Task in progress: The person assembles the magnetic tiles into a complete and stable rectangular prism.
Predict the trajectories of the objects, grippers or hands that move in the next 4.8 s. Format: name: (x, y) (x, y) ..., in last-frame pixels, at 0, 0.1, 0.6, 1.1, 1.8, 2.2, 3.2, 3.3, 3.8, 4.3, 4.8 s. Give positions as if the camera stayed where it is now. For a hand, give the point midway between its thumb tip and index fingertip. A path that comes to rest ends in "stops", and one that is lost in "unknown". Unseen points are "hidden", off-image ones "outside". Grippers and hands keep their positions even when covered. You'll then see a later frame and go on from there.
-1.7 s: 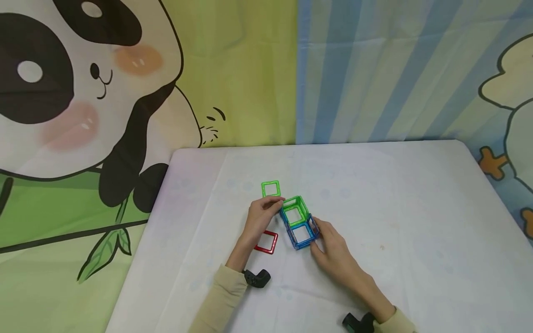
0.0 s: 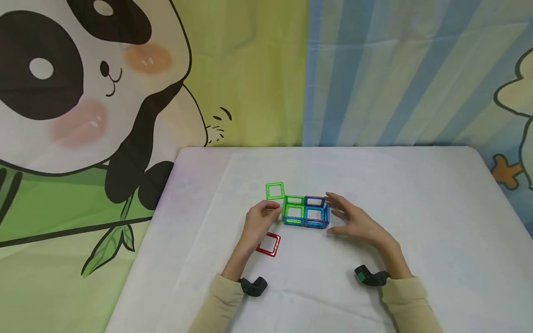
green square magnetic tile: (275, 191) (275, 191) (276, 190) (275, 190) (292, 189) (312, 203) (318, 210) stops
left hand: (279, 208) (275, 204) (274, 189) (274, 190) (294, 192) (314, 206) (323, 211) (323, 211) (320, 210) (297, 223) (277, 241)

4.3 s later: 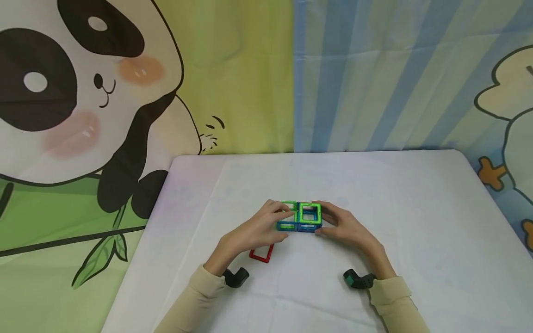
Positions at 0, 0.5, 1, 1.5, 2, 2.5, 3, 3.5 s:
red square magnetic tile: (261, 250) (261, 250) (264, 250) (264, 243) (274, 232) (283, 219) (287, 210) (289, 211)
left hand: (289, 227) (269, 245) (263, 252) (265, 246) (275, 236) (285, 222) (291, 214) (292, 214)

